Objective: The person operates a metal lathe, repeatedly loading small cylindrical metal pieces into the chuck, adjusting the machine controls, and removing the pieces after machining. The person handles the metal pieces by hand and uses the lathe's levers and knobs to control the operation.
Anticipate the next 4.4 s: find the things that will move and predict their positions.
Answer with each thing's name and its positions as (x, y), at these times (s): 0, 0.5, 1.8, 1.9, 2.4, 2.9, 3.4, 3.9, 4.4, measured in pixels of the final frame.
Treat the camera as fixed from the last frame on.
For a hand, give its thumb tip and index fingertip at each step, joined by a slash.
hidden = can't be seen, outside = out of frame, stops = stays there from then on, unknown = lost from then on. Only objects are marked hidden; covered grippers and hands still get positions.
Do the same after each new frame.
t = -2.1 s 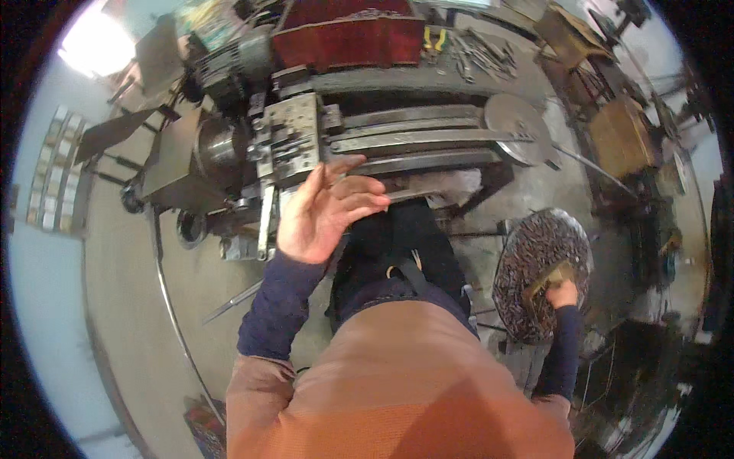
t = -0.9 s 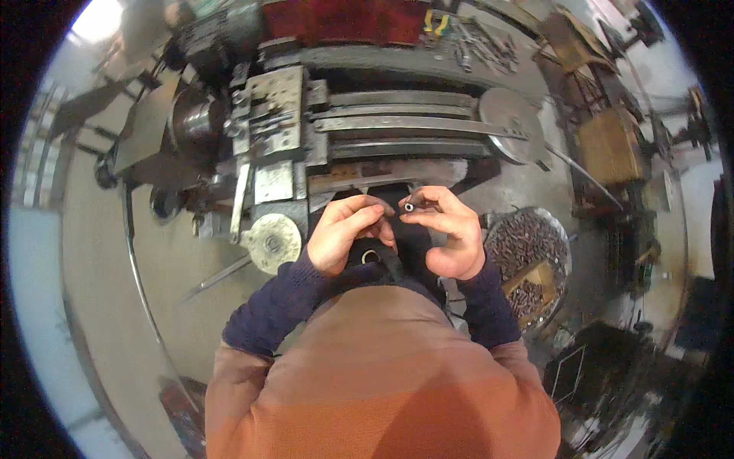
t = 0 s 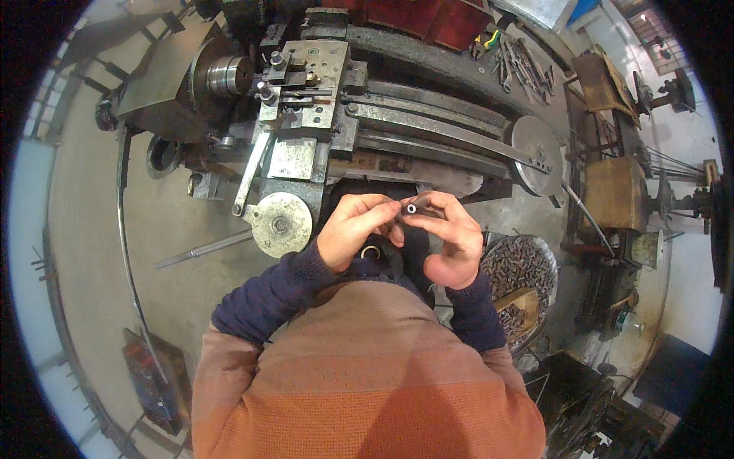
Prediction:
small hollow metal cylinder: (411, 209) (403, 209) (408, 208) (406, 210) (402, 223) (395, 221) (393, 223) (377, 214) (266, 66)
left hand: (394, 204)/(404, 218) (392, 203)/(408, 221) (397, 211)/(398, 214) (398, 215)/(393, 218) (396, 236)/(392, 221) (393, 232)/(394, 217) (390, 232)/(392, 218) (371, 221)/(376, 208) (121, 242)/(116, 231)
right hand: (419, 252)/(412, 216) (415, 245)/(404, 217) (413, 254)/(403, 223) (410, 255)/(400, 225) (412, 269)/(401, 231) (413, 274)/(397, 233) (408, 273)/(392, 231) (400, 261)/(386, 224) (282, 72)/(274, 64)

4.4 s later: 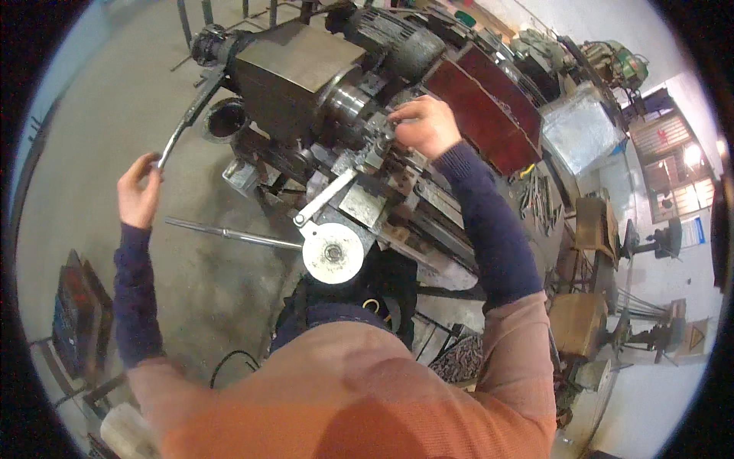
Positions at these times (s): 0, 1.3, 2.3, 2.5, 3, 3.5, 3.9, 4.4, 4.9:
small hollow metal cylinder: (390, 120) (364, 121) hidden hidden hidden hidden hidden hidden hidden
short dark metal rod: hidden hidden (175, 191) (166, 217) (154, 224) (158, 213) (163, 184) (219, 177) hidden
long steel collet lever: (164, 157) (119, 158) stops
steel feed lever with large disc: (551, 328) (551, 328) (544, 325) (541, 324) (514, 339) (513, 338) (537, 331) (545, 322) (553, 335)
lathe carriage with tool post: (390, 161) (390, 161) (390, 161) (392, 156) (369, 169) (372, 166) (392, 155) stops
left hand: (158, 172)/(158, 158) (110, 170)/(110, 164) (181, 199)/(179, 191) (167, 219)/(172, 216) (155, 224)/(156, 220) (159, 218)/(161, 211) (164, 194)/(164, 186) (234, 180)/(225, 181) (225, 179)/(220, 171)
right hand: (401, 135)/(394, 123) (378, 128)/(371, 117) (539, 330)/(545, 325) (535, 332)/(541, 332) (504, 357)/(508, 357) (502, 355)/(509, 356) (534, 336)/(539, 339) (531, 332)/(544, 328) (538, 224)/(539, 204)

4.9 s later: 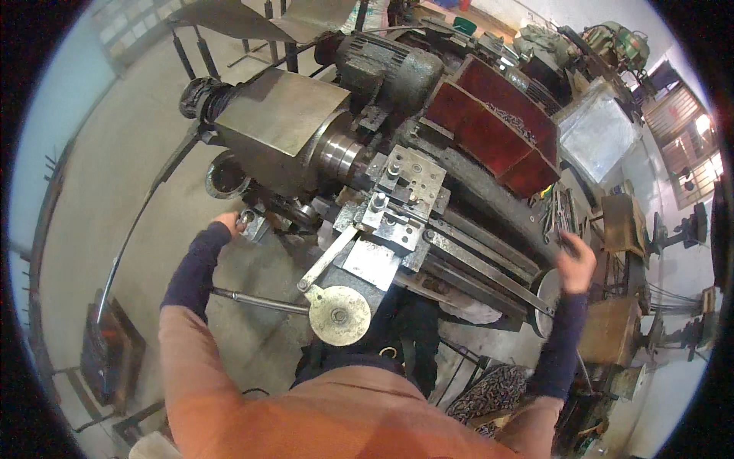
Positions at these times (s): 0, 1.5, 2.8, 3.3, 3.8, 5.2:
small hollow metal cylinder: hidden (386, 270) (299, 121) hidden hidden (301, 120)
left hand: (240, 225)/(235, 217) (356, 281)/(368, 250) (282, 121)/(279, 87) (248, 213)/(249, 196) (258, 216)/(265, 201) (451, 327)/(446, 333)
right hand: (563, 258)/(564, 236) (424, 317)/(387, 282) (519, 342)/(512, 321) (523, 428)/(527, 421) (479, 432)/(482, 430) (494, 390)/(468, 343)

